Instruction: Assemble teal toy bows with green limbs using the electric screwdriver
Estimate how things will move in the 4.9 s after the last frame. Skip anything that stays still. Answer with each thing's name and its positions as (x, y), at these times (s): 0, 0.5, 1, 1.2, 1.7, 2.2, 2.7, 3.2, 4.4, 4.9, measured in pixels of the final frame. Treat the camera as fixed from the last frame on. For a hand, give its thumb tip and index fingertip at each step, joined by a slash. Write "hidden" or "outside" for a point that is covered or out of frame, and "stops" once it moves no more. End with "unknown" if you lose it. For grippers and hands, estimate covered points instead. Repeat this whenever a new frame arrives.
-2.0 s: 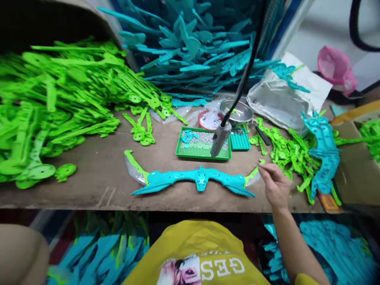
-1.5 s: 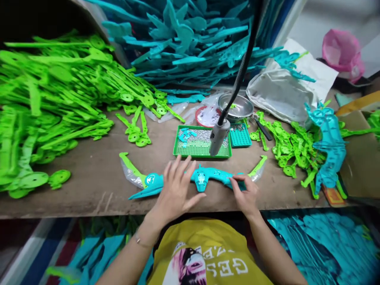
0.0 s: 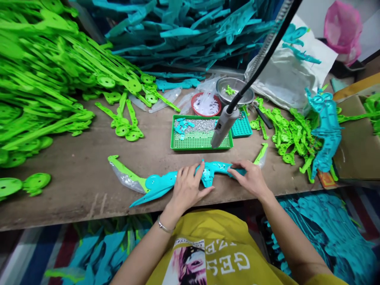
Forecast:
teal toy bow with green limbs: (207, 172) (203, 165) (204, 161) (200, 159) (196, 173) (187, 170) (184, 171) (180, 172) (183, 173) (187, 169)
left hand: (213, 185)/(206, 162) (198, 176)/(192, 152) (146, 171)/(147, 162) (146, 166)/(147, 159) (154, 189)/(152, 170) (149, 175)/(150, 163) (231, 189)/(238, 165) (242, 176)/(239, 173) (260, 176)/(251, 176) (259, 186)/(258, 172)
right hand: (230, 170)/(230, 165) (249, 173)/(247, 168) (249, 168)/(248, 158) (247, 166)/(247, 160) (236, 187)/(238, 185) (244, 183)/(249, 162) (239, 179)/(240, 164) (244, 179)/(245, 169) (259, 179)/(262, 173) (268, 171)/(274, 165)

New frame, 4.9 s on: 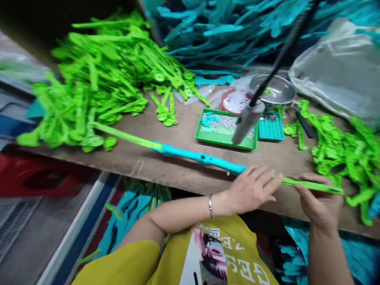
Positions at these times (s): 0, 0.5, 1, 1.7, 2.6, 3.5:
teal toy bow with green limbs: (202, 158) (229, 162) (233, 163) (230, 161) (217, 169) (222, 175)
left hand: (273, 196)/(276, 180) (167, 167)/(163, 155) (161, 156)/(166, 149) (172, 160)/(179, 146) (186, 165)/(178, 167) (170, 194)/(168, 159)

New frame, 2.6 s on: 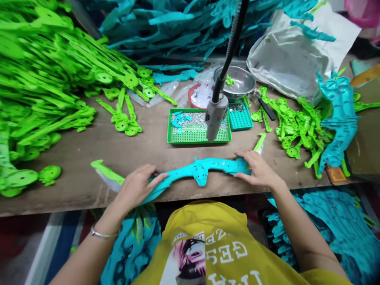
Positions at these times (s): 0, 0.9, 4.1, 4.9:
teal bow half shell: (341, 123) hidden (338, 120) (375, 115)
left hand: (166, 174)/(157, 178) (154, 209)/(143, 173) (144, 206)/(125, 186) (161, 187)/(155, 177)
right hand: (234, 174)/(233, 155) (252, 157)/(256, 161) (333, 127)/(350, 131) (377, 128)/outside

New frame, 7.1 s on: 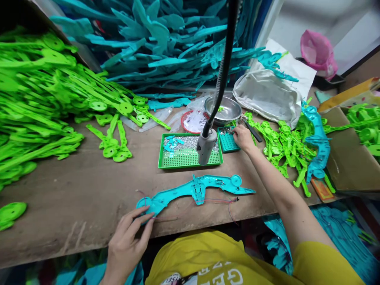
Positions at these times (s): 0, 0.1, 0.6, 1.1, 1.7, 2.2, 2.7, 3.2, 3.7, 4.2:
left hand: (151, 219)/(155, 216) (148, 219)/(153, 214) (152, 259)/(170, 248) (195, 198)/(191, 177) (195, 202)/(194, 189) (192, 200)/(193, 189) (192, 201)/(192, 189) (192, 201)/(194, 190) (191, 195)/(191, 183) (199, 214)/(197, 216)
right hand: (235, 133)/(231, 133) (233, 135)/(229, 134) (235, 135)/(231, 134) (223, 180)/(220, 180) (221, 190)/(213, 180) (230, 134)/(226, 133) (221, 169)/(221, 169) (224, 178)/(221, 178) (224, 184)/(215, 173) (243, 210)/(242, 209)

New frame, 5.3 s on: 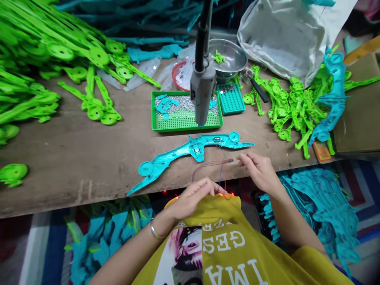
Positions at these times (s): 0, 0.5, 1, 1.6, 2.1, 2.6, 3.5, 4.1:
thin wire with LED lights: (214, 163) (207, 164) (200, 161) (191, 170) (200, 172) (201, 168) (202, 164) (212, 160)
left hand: (214, 184)/(215, 198) (193, 180)/(204, 172) (174, 173)/(191, 155) (187, 154)/(190, 135) (198, 180)/(199, 169) (182, 174)/(186, 173) (182, 153)/(185, 138) (181, 164)/(178, 160)
right hand: (238, 158)/(235, 165) (224, 167)/(223, 167) (224, 168)/(225, 166) (205, 188)/(195, 183) (200, 176)/(189, 172) (191, 182)/(170, 176) (206, 141)/(208, 145) (204, 146)/(202, 149)

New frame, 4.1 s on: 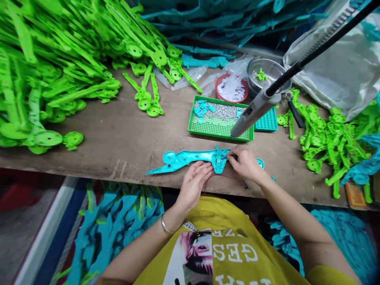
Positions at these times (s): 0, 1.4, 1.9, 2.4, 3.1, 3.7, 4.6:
teal bow half shell: (219, 159) (223, 166) (225, 165) (223, 165) (224, 166) (226, 166) (238, 160)
thin wire with LED lights: (236, 172) (230, 167) (231, 167) (226, 165) (218, 164) (218, 163) (216, 159)
left hand: (208, 168)/(204, 164) (221, 165)/(220, 165) unknown
right hand: (230, 156)/(227, 158) (232, 168)/(227, 168) (237, 169)/(230, 170) (233, 166)/(227, 165) (232, 168)/(228, 162) (233, 166)/(232, 159) (263, 173)/(261, 172)

